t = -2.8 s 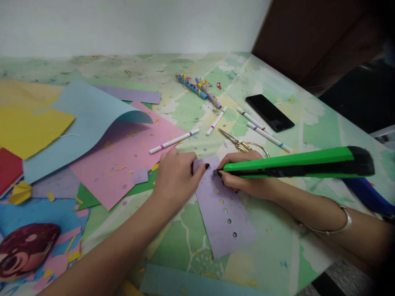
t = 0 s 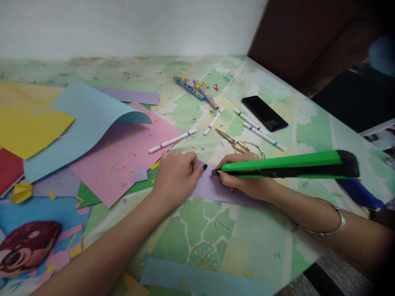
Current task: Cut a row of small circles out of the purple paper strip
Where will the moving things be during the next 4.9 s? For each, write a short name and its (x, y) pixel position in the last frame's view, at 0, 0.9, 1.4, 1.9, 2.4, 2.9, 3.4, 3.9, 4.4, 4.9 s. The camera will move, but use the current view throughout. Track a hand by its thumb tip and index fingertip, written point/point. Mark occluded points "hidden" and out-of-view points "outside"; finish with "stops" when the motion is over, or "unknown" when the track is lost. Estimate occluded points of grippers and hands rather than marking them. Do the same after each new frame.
purple paper strip with a row of holes: (226, 192) (217, 188) (217, 181) (216, 182) (217, 180) (216, 180) (213, 173) (209, 145) (219, 149) (220, 151)
green and black utility knife: (286, 166) (286, 166) (290, 173) (292, 173) (293, 177) (295, 180) (333, 174) (318, 167) (325, 167) (328, 167)
left hand: (203, 166)/(193, 173) (204, 168)/(196, 174) (200, 172)/(195, 182) (202, 173)/(197, 183) (204, 172)/(199, 181) (203, 172)/(198, 181) (200, 165)/(192, 176) (199, 158)/(196, 168) (216, 166)/(221, 162) (220, 170)/(231, 165)
right hand: (220, 175)/(219, 176) (222, 176)/(218, 177) (220, 177)/(220, 181) (220, 181)/(216, 182) (221, 181)/(218, 183) (221, 181)/(220, 184) (252, 141)/(246, 131) (232, 161)/(233, 162) (234, 161)/(235, 169) (235, 164)/(236, 172)

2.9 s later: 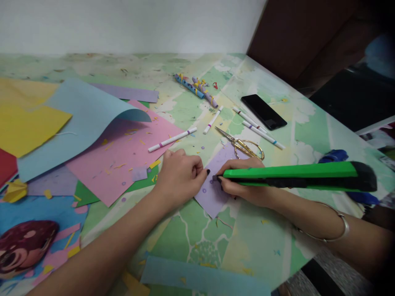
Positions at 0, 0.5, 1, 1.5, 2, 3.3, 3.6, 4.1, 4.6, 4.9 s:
purple paper strip with a row of holes: (217, 178) (213, 171) (210, 143) (220, 146) (221, 149) (217, 152) (219, 152) (197, 142) (198, 145) (193, 142)
green and black utility knife: (295, 177) (333, 171) (318, 164) (326, 164) (329, 164) (317, 202) (316, 205) (329, 170) (330, 166) (332, 167)
left hand: (203, 170)/(198, 179) (200, 163)/(193, 174) (200, 155)/(197, 165) (218, 164)/(222, 159) (221, 167)/(232, 162) (219, 170)/(219, 160) (219, 170)/(217, 163) (221, 164)/(220, 155) (221, 165)/(225, 156) (218, 162)/(217, 150)
right hand: (221, 179)/(220, 182) (252, 138)/(246, 129) (233, 158)/(234, 159) (235, 159)/(236, 167) (236, 162)/(237, 169) (232, 172)/(232, 180) (232, 173)/(233, 183) (233, 158)/(233, 166) (236, 158)/(237, 166) (235, 158)/(236, 168)

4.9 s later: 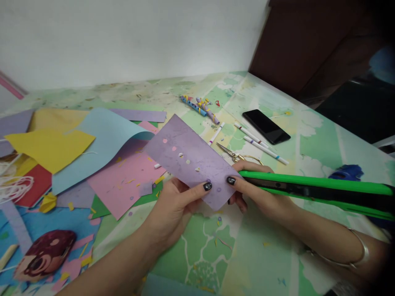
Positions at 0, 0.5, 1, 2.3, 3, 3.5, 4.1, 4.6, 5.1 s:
purple paper strip with a row of holes: (191, 162) (186, 164) (187, 165) (199, 147) (201, 148) (200, 149) (200, 153) (198, 150) (197, 151)
green and black utility knife: (320, 191) (320, 192) (316, 217) (281, 181) (283, 182) (283, 181) (283, 181) (305, 204) (307, 204)
left hand: (213, 182)/(213, 169) (216, 189)/(217, 174) (216, 186)/(203, 172) (202, 174)/(194, 172) (195, 174)/(198, 177) (199, 173)/(195, 177) (201, 171)/(191, 168) (202, 171)/(176, 160) (202, 173)/(185, 154)
right hand: (229, 178)/(231, 187) (228, 178)/(230, 188) (228, 186)/(227, 194) (222, 188)/(224, 213) (222, 190)/(225, 215) (221, 190)/(222, 209) (221, 189)/(218, 199) (219, 191)/(219, 202) (220, 192)/(220, 202)

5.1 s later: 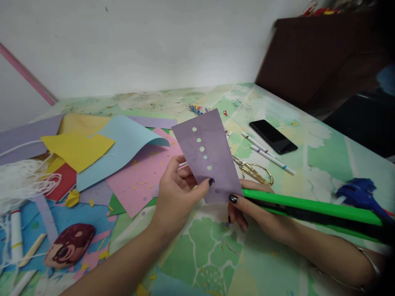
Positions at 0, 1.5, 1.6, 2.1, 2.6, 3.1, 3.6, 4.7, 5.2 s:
purple paper strip with a row of holes: (208, 158) (209, 211) (213, 213) (221, 214) (226, 213) (226, 208) (229, 206) (227, 206) (221, 216)
green and black utility knife: (314, 212) (288, 237) (277, 242) (273, 244) (282, 238) (295, 236) (327, 229) (332, 227) (333, 221)
left hand: (213, 179)/(198, 161) (222, 196)/(222, 186) (225, 199)/(226, 188) (232, 201)/(233, 193) (231, 202)/(234, 202) (230, 201)/(236, 210) (229, 203)/(228, 219) (230, 200)/(225, 215) (224, 198)/(223, 210)
right hand: (229, 197)/(229, 207) (243, 189)/(252, 192) (239, 193)/(253, 193) (235, 196)/(257, 196) (237, 199)/(260, 190) (240, 201)/(262, 187) (241, 201)/(257, 181) (242, 200)/(256, 178) (244, 193)/(260, 174)

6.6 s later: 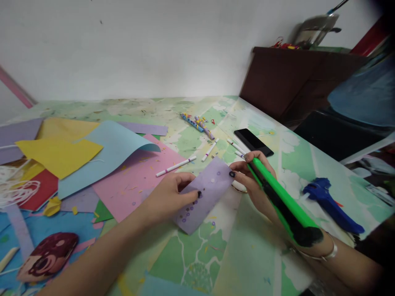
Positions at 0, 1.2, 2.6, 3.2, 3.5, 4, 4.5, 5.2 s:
purple paper strip with a row of holes: (203, 196) (195, 186) (196, 187) (195, 187) (195, 187) (195, 187) (195, 187) (198, 190)
green and black utility knife: (281, 200) (263, 190) (270, 199) (268, 199) (268, 200) (270, 199) (270, 201) (273, 208)
left hand: (201, 195)/(203, 195) (224, 253)/(218, 225) (224, 248)/(218, 223) (225, 249)/(218, 223) (223, 248)/(217, 224) (223, 249)/(217, 224) (223, 248)/(217, 223) (188, 182)/(189, 180)
right hand: (233, 173)/(249, 164) (217, 199)/(209, 193) (223, 202)/(211, 203) (223, 201)/(212, 203) (222, 203)/(210, 204) stops

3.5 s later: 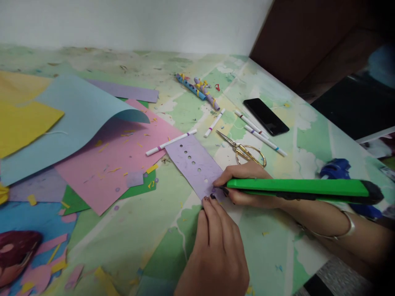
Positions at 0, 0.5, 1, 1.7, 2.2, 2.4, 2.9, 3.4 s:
purple paper strip with a row of holes: (196, 169) (196, 168) (196, 168) (201, 173) (200, 172) (200, 172) (200, 172) (190, 176)
green and black utility knife: (298, 188) (302, 188) (301, 189) (302, 197) (303, 195) (303, 195) (307, 198) (297, 192)
left hand: (233, 240)/(225, 211) (233, 240)/(225, 212) (232, 240)/(225, 211) (188, 163)/(189, 160) (184, 157)/(184, 147) (183, 157)/(184, 148) (184, 157)/(184, 149) (162, 161)/(169, 148)

